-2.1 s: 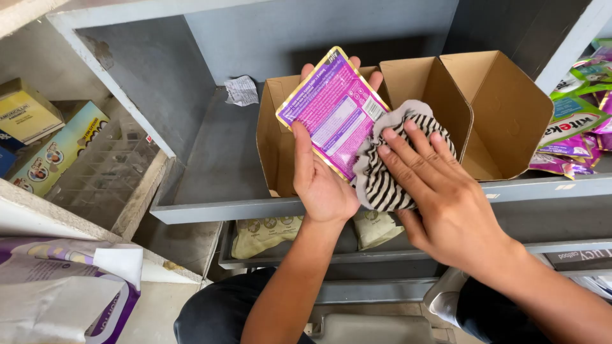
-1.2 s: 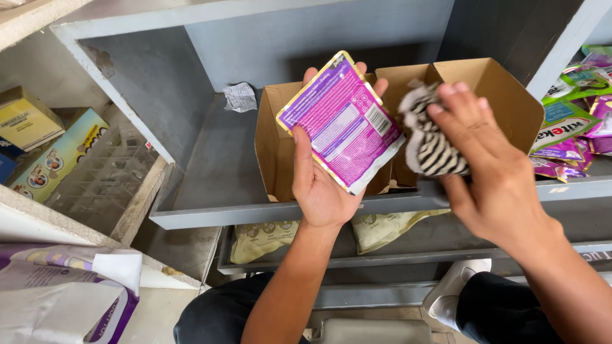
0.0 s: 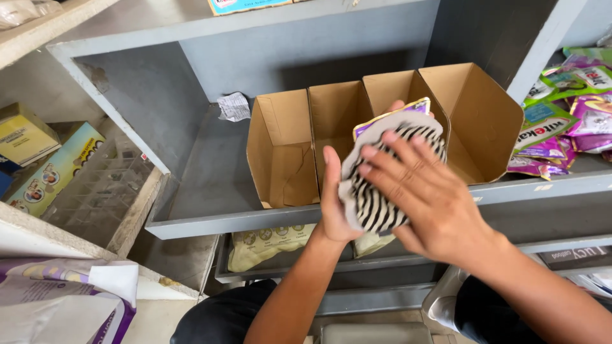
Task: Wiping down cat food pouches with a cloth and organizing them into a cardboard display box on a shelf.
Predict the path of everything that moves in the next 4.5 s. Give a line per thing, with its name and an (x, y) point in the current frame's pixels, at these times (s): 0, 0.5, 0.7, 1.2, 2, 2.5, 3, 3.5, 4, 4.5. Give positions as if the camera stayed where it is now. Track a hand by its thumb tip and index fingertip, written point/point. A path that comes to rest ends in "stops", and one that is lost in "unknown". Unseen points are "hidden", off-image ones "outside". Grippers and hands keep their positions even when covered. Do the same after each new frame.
purple Whiskas cat food pouch: (394, 148) (399, 152) (408, 146) (372, 171) (279, 97) (284, 94) (290, 110) (293, 125) stops
black and white striped cloth: (392, 172) (396, 179) (434, 203) (425, 194) (345, 194) (361, 217) (356, 215) (357, 219) (361, 217) (354, 217)
left hand: (326, 145)/(396, 108) (333, 175)/(399, 117) (379, 171)/(386, 101) (347, 168)/(353, 141) (251, 92)/(246, 98) (263, 92)/(258, 90) (272, 103)/(275, 84) (281, 116)/(285, 86) (292, 107)/(278, 123) (294, 113)/(282, 119)
right hand: (387, 220)/(366, 167) (379, 214)/(386, 153) (406, 200)/(413, 189) (401, 195)/(402, 185) (355, 220)/(338, 164) (332, 238)/(329, 202) (324, 236)/(325, 203) (327, 239)/(324, 205) (331, 239)/(329, 203) (324, 236)/(324, 202)

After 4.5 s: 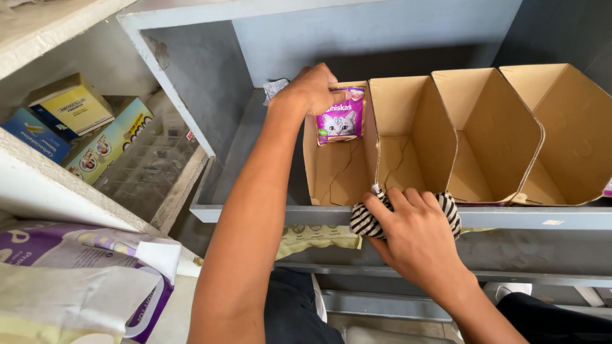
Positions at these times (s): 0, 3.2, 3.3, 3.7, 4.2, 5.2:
purple Whiskas cat food pouch: (340, 116) (365, 100) stops
purple Whiskas cat food pouch: hidden outside outside (605, 104) (482, 133) (470, 136)
black and white striped cloth: (404, 215) hidden hidden outside (568, 140) (478, 181)
left hand: (344, 98)/(329, 104) outside outside (552, 141)/(522, 134) (451, 149)/(480, 114) (434, 154)/(445, 142)

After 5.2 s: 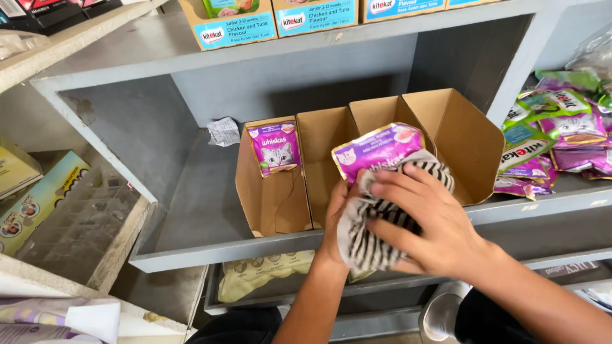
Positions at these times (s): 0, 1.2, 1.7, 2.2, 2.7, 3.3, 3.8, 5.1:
purple Whiskas cat food pouch: (384, 167) (402, 160) (391, 160) (382, 165) (392, 156) (402, 160) (381, 169) (382, 169)
black and white striped cloth: (392, 212) (393, 181) (398, 177) (407, 165) (388, 183) (388, 172) (404, 159) (402, 167)
left hand: (356, 188)/(365, 174) (328, 188)/(373, 161) (317, 192)/(368, 158) (316, 186)/(379, 150) (325, 187)/(362, 163) (332, 187)/(384, 151) (317, 191)/(372, 143) (324, 187)/(374, 150)
right hand: (373, 257)/(371, 221) (382, 230)/(375, 183) (374, 232)/(380, 168) (391, 205)/(393, 151) (383, 235)/(366, 182) (371, 226)/(363, 171) (388, 201)/(392, 143) (385, 207)/(389, 151)

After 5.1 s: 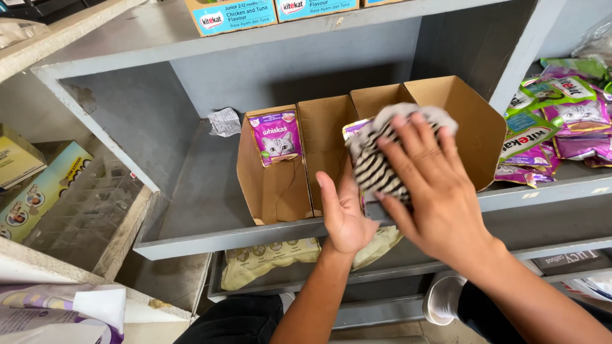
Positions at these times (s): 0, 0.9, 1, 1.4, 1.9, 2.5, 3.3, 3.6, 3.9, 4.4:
purple Whiskas cat food pouch: (378, 158) (375, 146) (370, 153) (387, 149) (388, 163) (384, 161) (384, 150) (384, 151) (386, 155) (379, 176)
black and white striped cloth: (397, 155) (378, 161) (392, 149) (385, 168) (400, 149) (391, 156) (390, 169) (390, 167) (389, 169) (391, 155)
left hand: (319, 177)/(369, 138) (308, 173)/(362, 142) (308, 175)/(362, 133) (322, 174)/(370, 156) (320, 179)/(379, 137) (319, 172)/(375, 140) (323, 174)/(367, 154) (320, 176)/(370, 149) (321, 178)/(368, 158) (323, 180)/(375, 149)
right hand: (380, 195)/(383, 138) (377, 203)/(368, 151) (375, 192)/(378, 135) (375, 217)/(368, 158) (387, 192)/(390, 132) (386, 198)/(380, 141) (376, 216)/(371, 157) (381, 206)/(377, 151) (376, 217)/(371, 160) (379, 197)/(379, 138)

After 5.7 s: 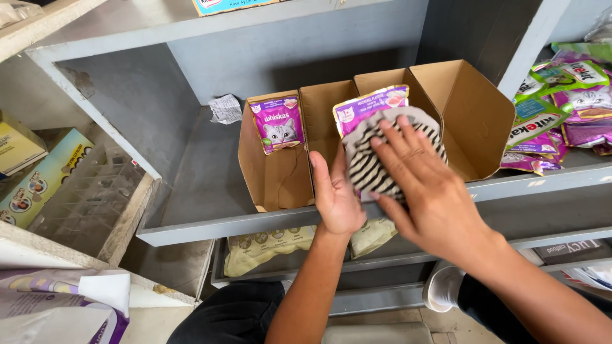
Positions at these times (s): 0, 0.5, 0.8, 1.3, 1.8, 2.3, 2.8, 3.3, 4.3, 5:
purple Whiskas cat food pouch: (378, 137) (382, 139) (386, 144) (396, 141) (378, 138) (365, 132) (367, 133) (363, 140) (380, 151) (353, 133)
black and white striped cloth: (392, 153) (393, 150) (394, 146) (391, 156) (396, 148) (387, 158) (385, 163) (388, 149) (391, 147) (385, 161)
left hand: (313, 157)/(364, 127) (354, 152)/(371, 126) (327, 154)/(375, 128) (327, 154)/(375, 132) (306, 159)/(359, 117) (296, 155)/(351, 112) (303, 155)/(349, 111) (299, 151)/(361, 119) (320, 148)/(388, 128) (321, 142)/(352, 125)
right hand: (376, 197)/(378, 140) (391, 185)/(387, 133) (387, 193)/(380, 140) (385, 208)/(367, 152) (384, 196)/(378, 143) (387, 201)/(374, 147) (387, 206)/(371, 150) (388, 187)/(381, 135) (385, 189)/(377, 138) (376, 209)/(365, 154)

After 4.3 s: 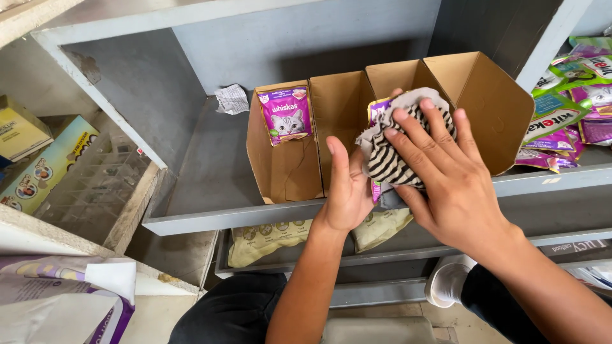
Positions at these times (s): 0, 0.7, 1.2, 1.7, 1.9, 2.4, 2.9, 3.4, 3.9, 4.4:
purple Whiskas cat food pouch: (392, 145) (366, 126) (370, 130) (362, 129) (380, 129) (348, 126) (362, 126) (372, 134) (354, 125) (341, 125)
black and white striped cloth: (405, 141) (398, 155) (391, 167) (377, 165) (386, 178) (392, 163) (391, 159) (391, 173) (397, 157) (375, 190)
left hand: (331, 141)/(401, 122) (333, 134)/(365, 117) (340, 136)/(380, 107) (296, 139)/(358, 107) (302, 137)/(362, 94) (305, 134)/(337, 89) (333, 131)/(370, 110) (343, 133)/(366, 91) (322, 131)/(339, 84) (302, 129)/(314, 82)
right hand: (397, 185)/(391, 131) (387, 205)/(379, 148) (395, 213)/(376, 159) (382, 212)/(366, 159) (383, 227)/(359, 181) (384, 213)/(372, 159) (392, 204)/(385, 150) (383, 223)/(370, 167) (395, 206)/(384, 149) (371, 238)/(352, 190)

